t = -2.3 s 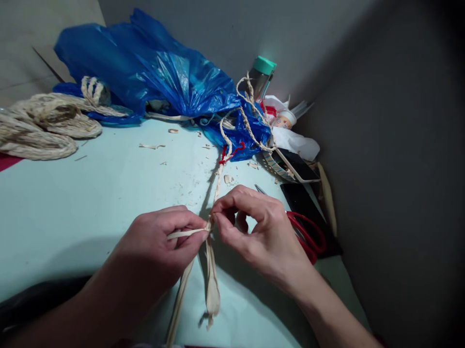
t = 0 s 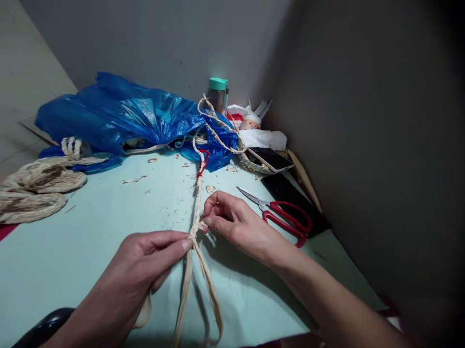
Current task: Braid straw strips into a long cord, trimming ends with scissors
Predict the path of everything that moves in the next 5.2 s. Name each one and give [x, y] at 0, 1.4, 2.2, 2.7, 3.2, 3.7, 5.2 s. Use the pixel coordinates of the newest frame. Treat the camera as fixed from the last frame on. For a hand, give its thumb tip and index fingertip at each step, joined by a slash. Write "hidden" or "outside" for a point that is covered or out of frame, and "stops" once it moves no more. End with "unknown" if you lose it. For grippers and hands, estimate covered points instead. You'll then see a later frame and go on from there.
braided straw cord: [198, 193] [188, 200] [187, 206] [190, 204] [183, 212] stops
right hand: [204, 219]/[208, 217] [208, 227]/[205, 225] [196, 258]/[199, 277] [185, 307]/[175, 297] [177, 253]/[177, 271] [182, 256]/[177, 272] [189, 308]/[176, 285]

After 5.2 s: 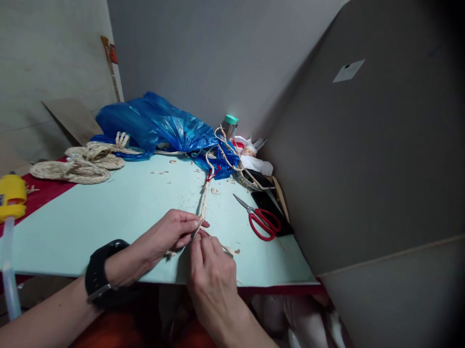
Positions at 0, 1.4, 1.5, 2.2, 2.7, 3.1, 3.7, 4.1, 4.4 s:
braided straw cord: [205, 193] [204, 193] [204, 194] [208, 193] [206, 194] [202, 186] [207, 183] [219, 192] [221, 191]
left hand: [209, 225]/[208, 232] [182, 259]/[203, 248] [183, 261]/[203, 249] [209, 227]/[209, 231] [209, 230]/[207, 238] [202, 219]/[200, 228] [203, 206]/[201, 210] [216, 200]/[209, 206] [203, 212]/[195, 213]
right hand: [201, 250]/[192, 238] [200, 228]/[194, 237] [199, 229]/[193, 238] [209, 231]/[198, 235] [201, 265]/[187, 262] [190, 246]/[198, 251] [202, 226]/[202, 228] [223, 220]/[216, 231] [214, 222]/[212, 231]

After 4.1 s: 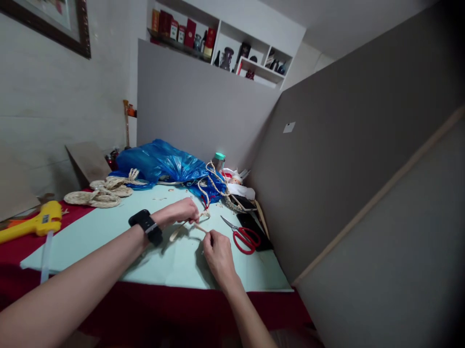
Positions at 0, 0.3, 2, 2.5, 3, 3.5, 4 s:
braided straw cord: [206, 211] [209, 211] [216, 172] [217, 188] [219, 201] [211, 208] [208, 204]
left hand: [204, 217]/[198, 222] [194, 229]/[187, 230] unknown
right hand: [210, 234]/[204, 245] [203, 236]/[201, 245] [263, 104]/[260, 111] unknown

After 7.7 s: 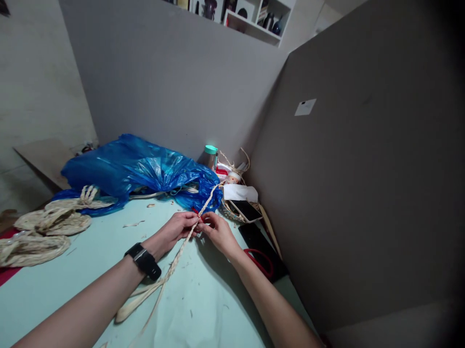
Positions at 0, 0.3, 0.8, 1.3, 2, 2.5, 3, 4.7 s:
braided straw cord: [204, 207] [204, 210] [209, 206] [206, 200] [207, 208] [196, 207] hidden [205, 196]
red string tie: [198, 217] [199, 220] [200, 219] [198, 217] [199, 216] [203, 205] [201, 204] [197, 201]
left hand: [203, 221]/[201, 223] [202, 223]/[199, 227] [201, 220]/[202, 215] [199, 220]/[197, 220] [196, 222]/[196, 222] [191, 207]/[192, 208] unknown
right hand: [198, 226]/[198, 223] [201, 224]/[202, 226] [206, 213]/[204, 214] [198, 208]/[198, 206] [202, 221]/[199, 218] [210, 208]/[211, 210] [198, 211]/[198, 217] [191, 204]/[191, 218]

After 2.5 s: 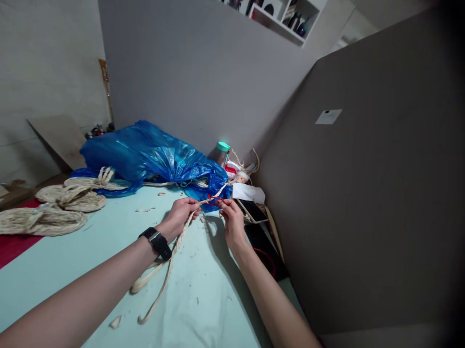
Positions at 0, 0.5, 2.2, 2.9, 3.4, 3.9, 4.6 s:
braided straw cord: [206, 201] hidden [218, 191] [207, 201] [208, 194] [214, 201] [205, 195]
red string tie: [214, 200] [214, 199] [210, 195] [188, 196] [188, 197] [206, 194] [210, 209]
right hand: [222, 204]/[222, 205] [211, 205]/[210, 211] [204, 197]/[203, 210] [208, 190]/[210, 199] [201, 203]/[199, 205] [196, 207]/[194, 206] [205, 218]/[206, 226]

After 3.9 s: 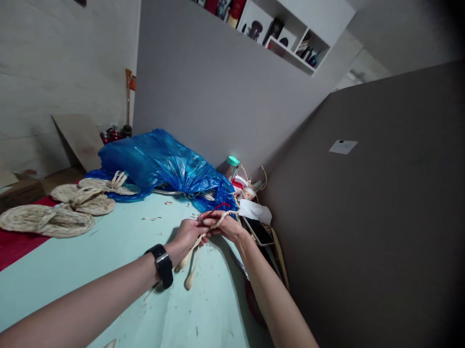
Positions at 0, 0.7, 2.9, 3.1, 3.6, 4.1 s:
braided straw cord: [222, 217] [213, 210] [218, 225] [221, 227] [223, 208] [221, 212]
red string tie: [214, 210] [217, 225] [210, 232] [211, 232] [199, 243] [206, 226]
left hand: [210, 229]/[210, 231] [210, 231]/[209, 237] [204, 232]/[211, 224] [198, 233]/[206, 222] [206, 224]/[205, 225] [206, 231]/[207, 235]
right hand: [203, 222]/[200, 221] [211, 236]/[210, 245] [191, 210]/[191, 206] [201, 220]/[201, 220] [196, 225]/[190, 217] [216, 240]/[213, 235]

